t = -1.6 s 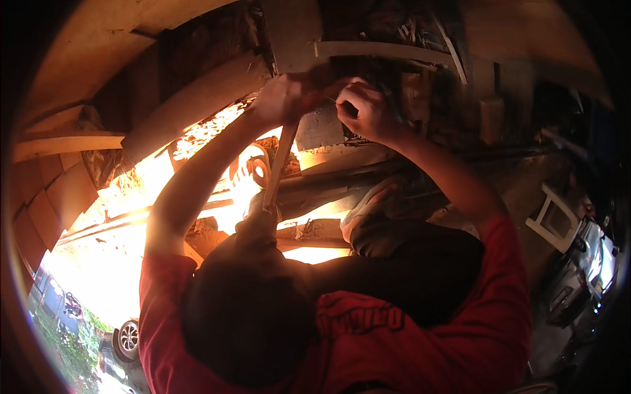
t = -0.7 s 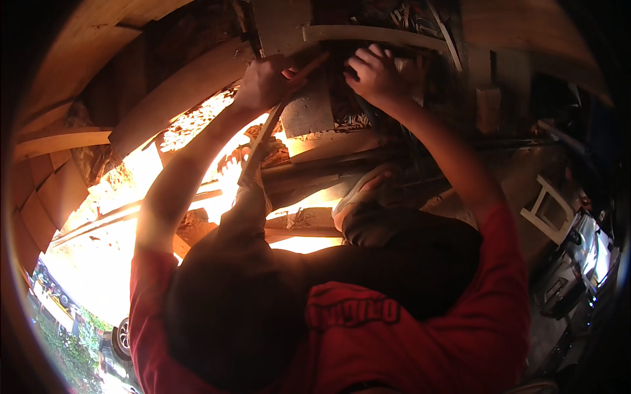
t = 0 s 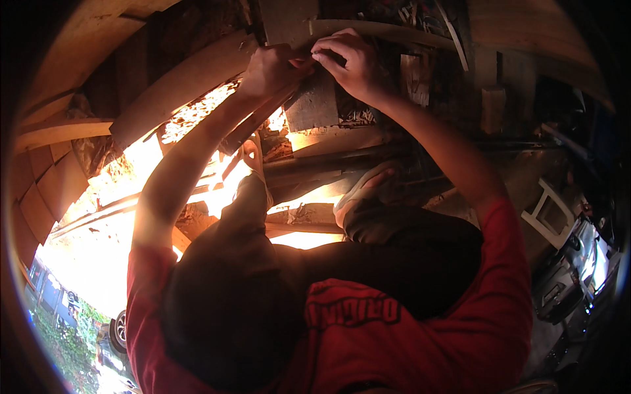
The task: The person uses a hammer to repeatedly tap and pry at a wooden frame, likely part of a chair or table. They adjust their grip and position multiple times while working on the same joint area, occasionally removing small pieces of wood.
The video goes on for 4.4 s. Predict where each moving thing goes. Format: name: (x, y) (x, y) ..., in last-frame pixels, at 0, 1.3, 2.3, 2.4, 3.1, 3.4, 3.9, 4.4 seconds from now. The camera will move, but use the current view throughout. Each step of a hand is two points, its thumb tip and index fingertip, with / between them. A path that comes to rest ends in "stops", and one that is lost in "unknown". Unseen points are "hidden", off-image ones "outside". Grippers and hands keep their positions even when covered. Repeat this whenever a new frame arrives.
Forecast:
joined wooden slat frame: (276, 101) (298, 105) (292, 106) (292, 102) (294, 103) stops
claw hammer with dark handle: hidden hidden (392, 86) (392, 82) (371, 85) (368, 85) (363, 91) (366, 86)
right hand: (317, 54)/(314, 46) (328, 66)/(323, 61) (398, 99)/(406, 88) (397, 99)/(405, 88) (386, 113)/(389, 95) (379, 114)/(378, 92) (376, 118)/(375, 98) (373, 116)/(374, 99)

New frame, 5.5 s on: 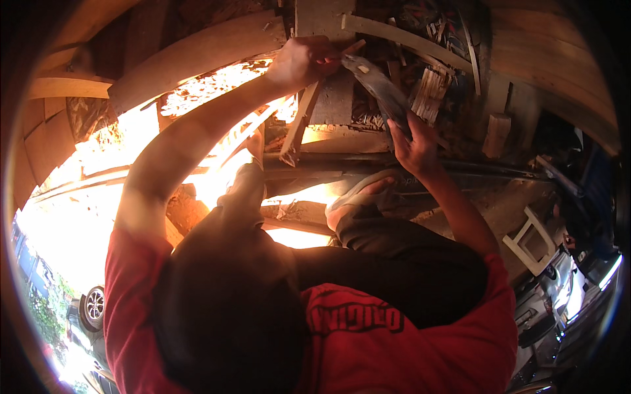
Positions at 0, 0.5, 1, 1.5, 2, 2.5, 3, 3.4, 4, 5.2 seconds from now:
joined wooden slat frame: (311, 95) (314, 96) (308, 91) (306, 89) (309, 91) (312, 93) (312, 93) (311, 94) (289, 91) (297, 79)
claw hammer with dark handle: (383, 93) (393, 91) (399, 88) hidden hidden hidden hidden hidden hidden (393, 77)
left hand: (336, 62)/(338, 56) (339, 66)/(340, 56) (335, 65)/(334, 49) (332, 67)/(327, 53) (333, 68)/(328, 56) (336, 66)/(330, 55) (337, 66)/(332, 53) (341, 61)/(338, 52) (332, 57)/(350, 48) (312, 66)/(320, 55)
right hand: (388, 123)/(392, 102) (395, 121)/(399, 103) (397, 113)/(404, 103) (382, 99)/(388, 88) (350, 70)/(356, 66) (351, 54)/(351, 46) (347, 59)/(348, 53) (348, 59)/(345, 52) (372, 53)/(374, 41) (402, 124)/(408, 93)

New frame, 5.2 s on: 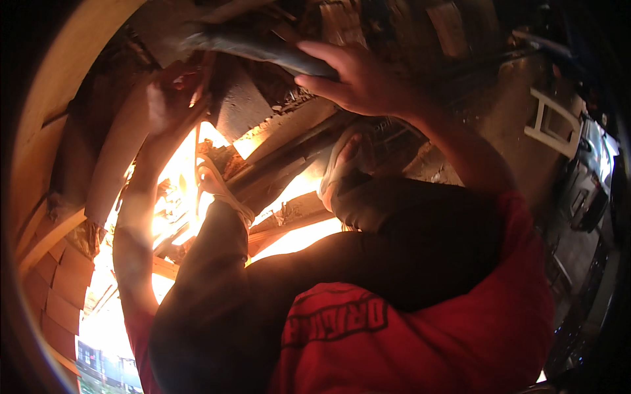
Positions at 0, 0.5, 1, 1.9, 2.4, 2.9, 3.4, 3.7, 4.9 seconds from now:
claw hammer with dark handle: (261, 49) (260, 65) (252, 71) (254, 67) (266, 71) (267, 68) (272, 62) (257, 73) (282, 50)
left hand: (205, 89)/(204, 75) (197, 92)/(205, 72) (204, 78)/(206, 56) (209, 78)/(205, 68) (210, 74)/(202, 72) (210, 72)/(202, 70) (211, 72)/(208, 69) (209, 72)/(203, 69) (210, 75)/(206, 62)
right hand: (301, 87)/(294, 50) (297, 95)/(288, 60) (296, 100)/(286, 67) (297, 97)/(288, 68) (307, 101)/(295, 73) (304, 101)/(293, 73) (307, 99)/(299, 75) (301, 107)/(290, 80) (310, 88)/(309, 70)

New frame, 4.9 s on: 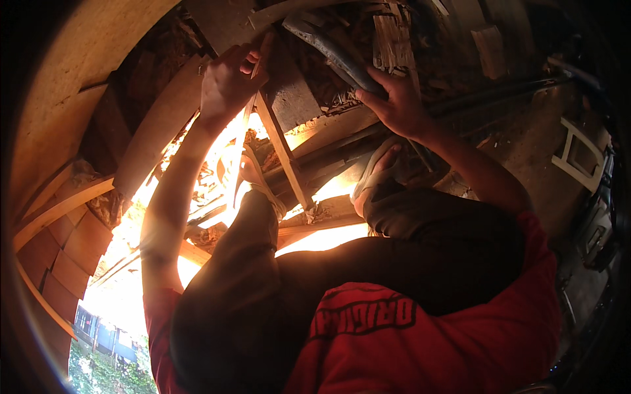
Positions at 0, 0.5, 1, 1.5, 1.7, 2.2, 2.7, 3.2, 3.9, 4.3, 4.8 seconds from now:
joined wooden slat frame: (260, 100) (256, 101) (241, 108) (240, 108) (241, 114) (245, 123) (250, 84) (239, 99) (259, 103) (249, 102) (260, 108)
claw hammer with dark handle: (335, 54) (352, 50) (354, 69) hidden hidden hidden hidden hidden hidden hidden hidden
left hand: (263, 68)/(261, 54) (260, 66)/(262, 49) (245, 78)/(243, 69) (244, 84)/(246, 76) (244, 87)/(249, 79) (240, 92)/(249, 87) (241, 59)/(253, 51) (239, 71)/(250, 61) (257, 78)/(255, 60) (256, 68)/(254, 53) (262, 77)/(260, 61)
right hand: (359, 94)/(359, 77) (368, 89)/(371, 69) (369, 87)/(368, 62) (249, 57)/(232, 54) (255, 71)/(245, 66) (276, 81)/(267, 75) (259, 50)/(243, 34) (248, 51)/(242, 47) (266, 59)/(258, 55) (265, 62)/(256, 58) (271, 69)/(264, 61)

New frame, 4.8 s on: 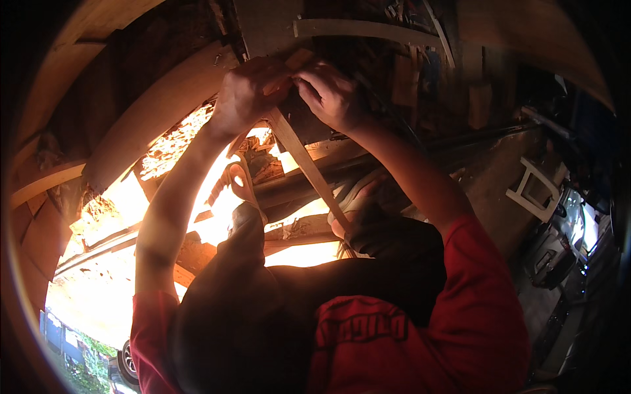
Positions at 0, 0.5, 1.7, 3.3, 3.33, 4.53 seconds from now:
joined wooden slat frame: (276, 120) (270, 118) (252, 126) (270, 125) (270, 125) (271, 107)
claw hammer with dark handle: hidden hidden (367, 80) (359, 77) (360, 77) (355, 81)
left hand: (284, 87)/(289, 71) (286, 78)/(288, 65) (273, 70)/(274, 62) (279, 74)/(280, 64) (279, 74)/(280, 64) (274, 84)/(272, 78)
right hand: (297, 83)/(296, 73) (294, 83)/(293, 72) (364, 92)/(377, 77) (359, 116)/(363, 104) (359, 116)/(363, 105) (364, 116)/(374, 110)

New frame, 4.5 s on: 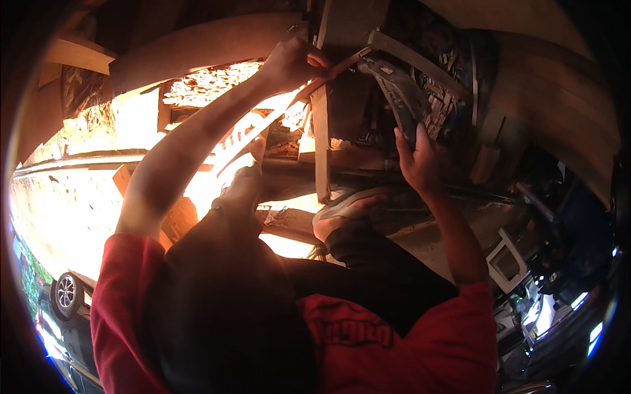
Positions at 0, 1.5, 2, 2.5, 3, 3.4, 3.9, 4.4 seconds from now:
right hand: (395, 132)/(404, 131) (400, 126)/(408, 125) (389, 107)/(395, 85) (352, 71)/(352, 64) (363, 74)/(373, 52) (392, 101)/(406, 84) (349, 68)/(350, 61) (396, 94)/(410, 83)

